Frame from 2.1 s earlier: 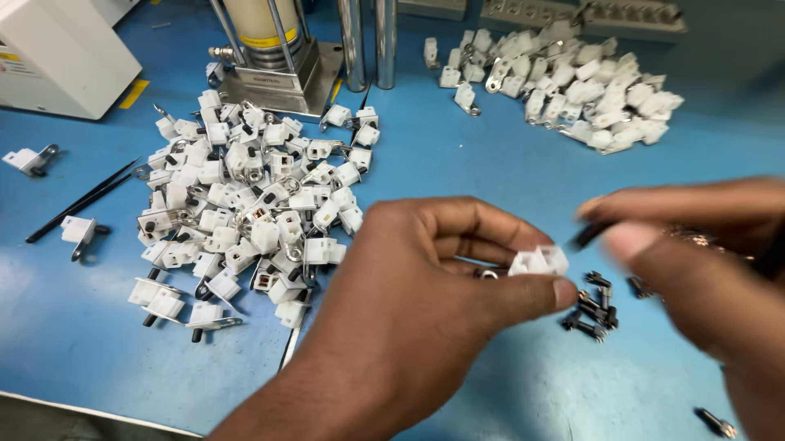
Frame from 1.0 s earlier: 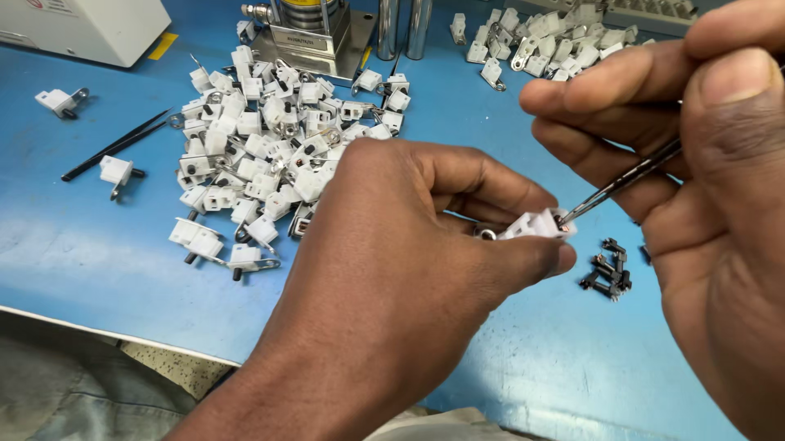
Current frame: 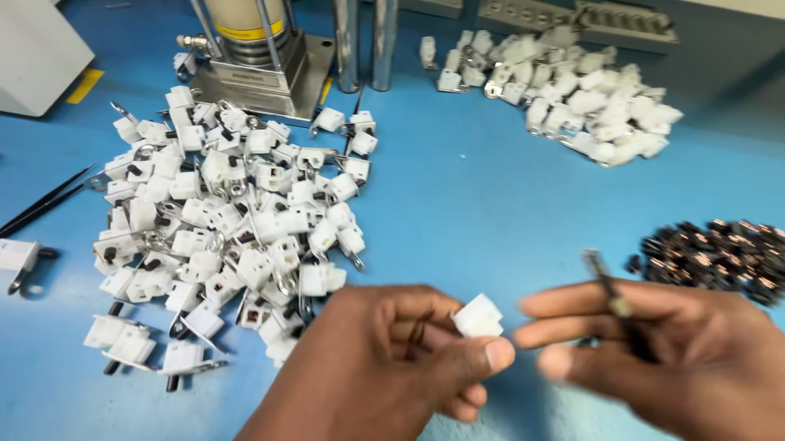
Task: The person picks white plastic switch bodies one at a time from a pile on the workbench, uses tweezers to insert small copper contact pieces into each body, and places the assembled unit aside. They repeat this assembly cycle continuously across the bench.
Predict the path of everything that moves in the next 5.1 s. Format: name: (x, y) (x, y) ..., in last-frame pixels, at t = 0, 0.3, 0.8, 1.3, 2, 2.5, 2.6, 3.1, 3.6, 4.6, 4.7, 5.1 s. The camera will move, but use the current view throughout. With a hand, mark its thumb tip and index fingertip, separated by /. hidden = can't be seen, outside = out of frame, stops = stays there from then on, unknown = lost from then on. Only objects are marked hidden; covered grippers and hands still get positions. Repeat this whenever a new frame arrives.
black metal tweezers: (621, 309) (616, 287) (676, 256) (730, 273) (608, 226) (458, 62) (500, 48) (636, 314) (739, 312) outside outside (749, 213)
white plastic switch body: (477, 318) (508, 348) (527, 295) (503, 320) (486, 289) (238, 216) (239, 228) (245, 292) stops
white plastic switch body: (449, 81) (449, 81) (449, 81) (449, 81) (449, 81) (451, 84) (470, 70) (494, 406) (579, 341) (520, 418) (502, 394) (510, 303)
black plunger with copper contact: hidden (591, 327) (542, 275) (504, 335) hidden hidden hidden hidden hidden hidden hidden hidden
black plunger with copper contact: hidden hidden hidden hidden hidden hidden hidden hidden (586, 296) (539, 401) (522, 378) (522, 301)
left hand: (506, 349)/(493, 353) (530, 432)/(525, 398) (589, 370)/(522, 303) (560, 394)/(547, 350) (515, 318)/(496, 296) (275, 230)/(216, 235) (306, 214)/(250, 179) (544, 433)/(521, 432) (625, 403)/(579, 350) outside/(526, 407) outside/(535, 377) (557, 354)/(539, 316)
right hand: (546, 338)/(546, 297) (600, 328)/(619, 322) (596, 275)/(578, 261) (768, 178)/(741, 166) (516, 206)/(493, 187) (453, 91)/(467, 66) (471, 99)/(488, 87) (591, 346)/(615, 337) (644, 309)/(614, 287) unknown

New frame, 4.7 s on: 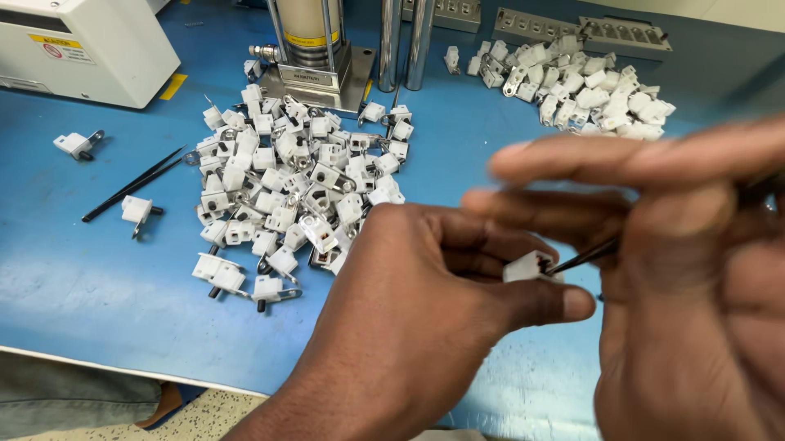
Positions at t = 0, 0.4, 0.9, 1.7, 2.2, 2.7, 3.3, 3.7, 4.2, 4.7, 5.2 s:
black metal tweezers: (607, 249) (669, 98) (733, 126) (613, 153) (455, 36) (561, 184) (631, 235) (689, 142) (647, 222) (572, 192) (512, 76)
white plastic switch body: (530, 268) (530, 233) (545, 255) (498, 246) (336, 171) (370, 201) (412, 239) stops
white plastic switch body: (451, 59) (451, 59) (451, 59) (451, 59) (452, 66) (504, 215) (561, 319) (589, 219) (540, 215) (489, 281) (329, 193)
black plunger with copper contact: (543, 263) (541, 230) hidden hidden hidden hidden hidden hidden hidden hidden hidden
black plunger with copper contact: hidden hidden hidden hidden hidden hidden hidden (589, 182) (527, 213) hidden hidden
left hand: (584, 310)/(553, 271) (569, 262)/(554, 243) (605, 283)/(570, 263) (521, 264)/(510, 259) (373, 172)/(330, 182) (534, 219)/(513, 208) (590, 354)/(543, 335) (602, 237)/(566, 235) (558, 229)/(525, 224) (531, 315)/(509, 291) (362, 215)/(350, 195)
right hand: (695, 141)/(637, 127) (642, 28)/(609, 32) (697, 129)/(661, 112) (624, 137)/(594, 123) (448, 64)/(470, 55) (531, 207)/(547, 220) (612, 264)/(620, 252) (607, 200)/(599, 191) (643, 141)/(622, 146) (650, 89)/(580, 105) (509, 103)/(520, 97)

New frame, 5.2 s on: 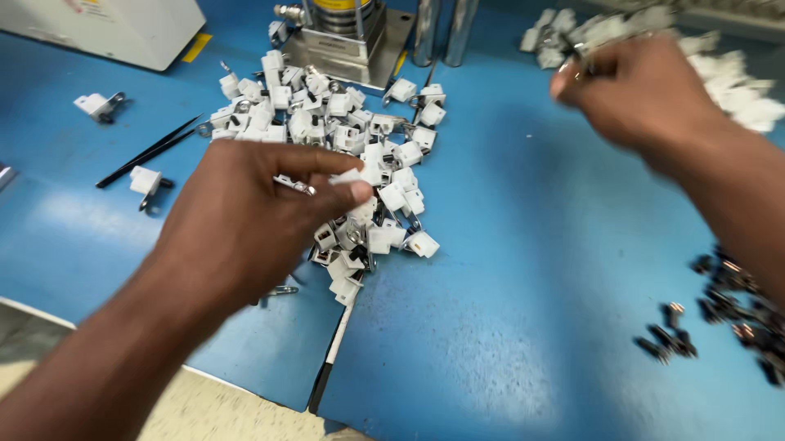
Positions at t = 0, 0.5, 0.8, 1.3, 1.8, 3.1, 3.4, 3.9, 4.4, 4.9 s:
black metal tweezers: (574, 54) (601, 41) (655, 149) (755, 345) (705, 354) (687, 334) outside (617, 294) (772, 285) (603, 56)
white plastic switch body: (530, 40) (531, 85) (552, 322) (553, 350) (607, 304) (498, 305) (550, 291) (530, 314) (592, 314) (371, 182)
black plunger with copper contact: hidden hidden hidden hidden (677, 337) (597, 343) (638, 275) (539, 345) hidden hidden
left hand: (372, 211)/(363, 185) (538, 158)/(507, 104) (579, 364)/(564, 314) (575, 406)/(561, 365) (646, 338)/(644, 296) (552, 359)/(539, 311) (559, 329)/(561, 299) (552, 361)/(562, 321) (611, 377)/(591, 341) (396, 197)/(390, 176)
right hand: (565, 88)/(580, 81) (556, 95)/(559, 91) (765, 348)/(741, 298) (688, 346)/(713, 333) (650, 373)/(662, 338) (597, 354)/(611, 342) (689, 298)/(682, 279) (585, 319)/(599, 289) outside/(753, 192) (597, 100)/(606, 86)

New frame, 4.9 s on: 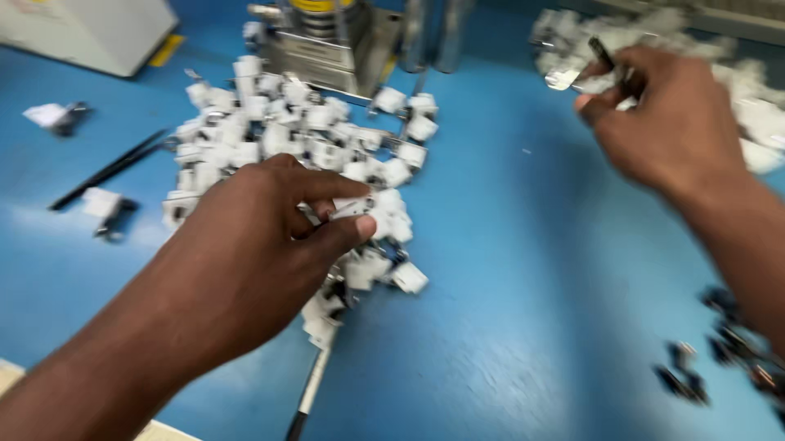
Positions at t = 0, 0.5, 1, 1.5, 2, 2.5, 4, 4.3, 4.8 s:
black metal tweezers: (610, 64) (670, 166) (738, 369) (710, 363) outside (637, 380) hidden (774, 335) outside
white plastic switch body: (351, 208) (394, 231) (436, 253) stops
white plastic switch body: (565, 74) (554, 184) outside outside outside outside hidden hidden hidden
white plastic switch body: hidden hidden hidden hidden hidden hidden (710, 172) (508, 439) (470, 412)
black plunger with copper contact: hidden hidden hidden (646, 350) (658, 330) outside hidden hidden hidden
black plunger with copper contact: hidden hidden hidden hidden hidden hidden (692, 356) (648, 346) (572, 327)
left hand: (378, 226)/(374, 198) (547, 253)/(507, 167) outside (665, 430)/(621, 417) outside/(606, 414) outside/(489, 440) (616, 267)/(533, 217) (537, 386)/(545, 388) outside/(485, 406)
right hand: (602, 112)/(612, 95) (596, 221)/(613, 204) (691, 390)/(727, 382) (662, 365)/(682, 350) (682, 360)/(692, 334) (533, 363)/(541, 352) (693, 199)/(705, 167) (621, 366)/(634, 332) (646, 375)/(630, 343)

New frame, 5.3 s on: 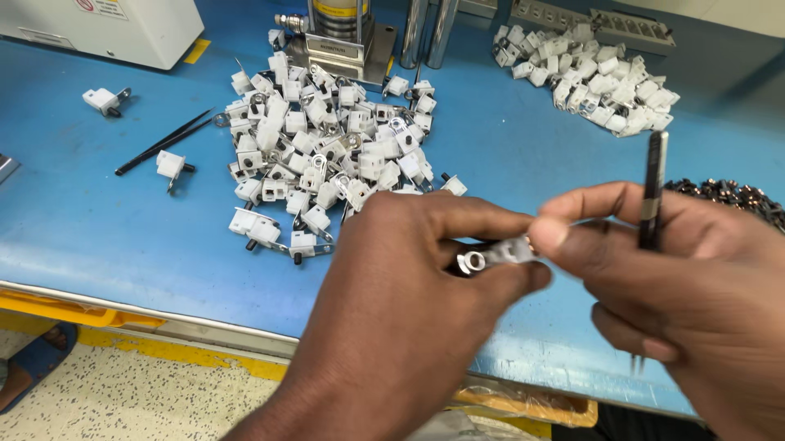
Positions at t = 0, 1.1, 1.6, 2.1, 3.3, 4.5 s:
black metal tweezers: (650, 220) (586, 78) (570, 132) (672, 260) hidden (701, 90)
white plastic switch body: (503, 254) (390, 151) hidden hidden hidden hidden
white plastic switch body: hidden (576, 99) (510, 162) (464, 265) (553, 185) (417, 178)
black plunger with copper contact: (645, 248) (645, 248) (645, 248) hidden (531, 194) hidden
left hand: (522, 283)/(516, 250) (429, 146)/(414, 149) (517, 166)/(488, 150) (491, 282)/(482, 288) (577, 207)/(555, 206) (443, 200)/(436, 197)
right hand: (573, 245)/(579, 237) (563, 106)/(565, 97) (555, 189)/(557, 169) (637, 267)/(642, 245) (753, 36)/(686, 52) (663, 110)/(663, 105)

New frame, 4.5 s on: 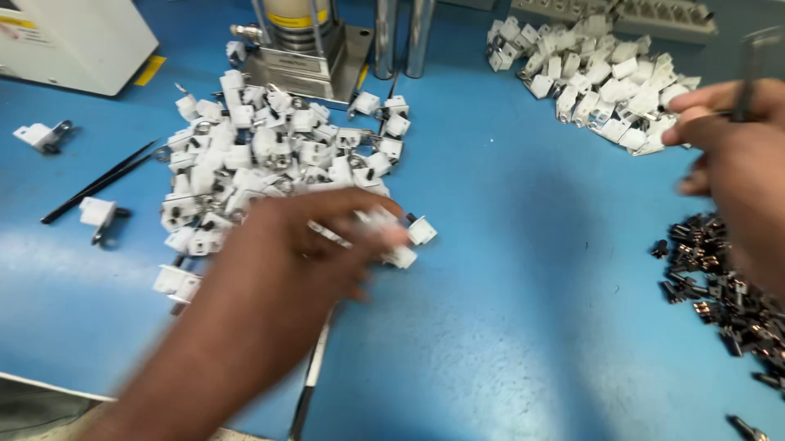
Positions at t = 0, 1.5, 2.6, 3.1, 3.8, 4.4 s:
black metal tweezers: (744, 98) (676, 221) (555, 323) (674, 233) (779, 352) outside
white plastic switch body: hidden (518, 280) (447, 294) (510, 307) (316, 184) hidden
white plastic switch body: hidden hidden hidden hidden (616, 135) (561, 377)
left hand: (398, 256)/(397, 244) (568, 318)/(547, 284) (476, 315)/(470, 273) (550, 361)/(520, 325) (333, 215)/(303, 196) (556, 364)/(544, 372)
right hand: (694, 123)/(694, 116) (636, 247)/(642, 229) (534, 269)/(532, 301) outside/(687, 143) (605, 148)/(623, 120) (704, 392)/(730, 362)

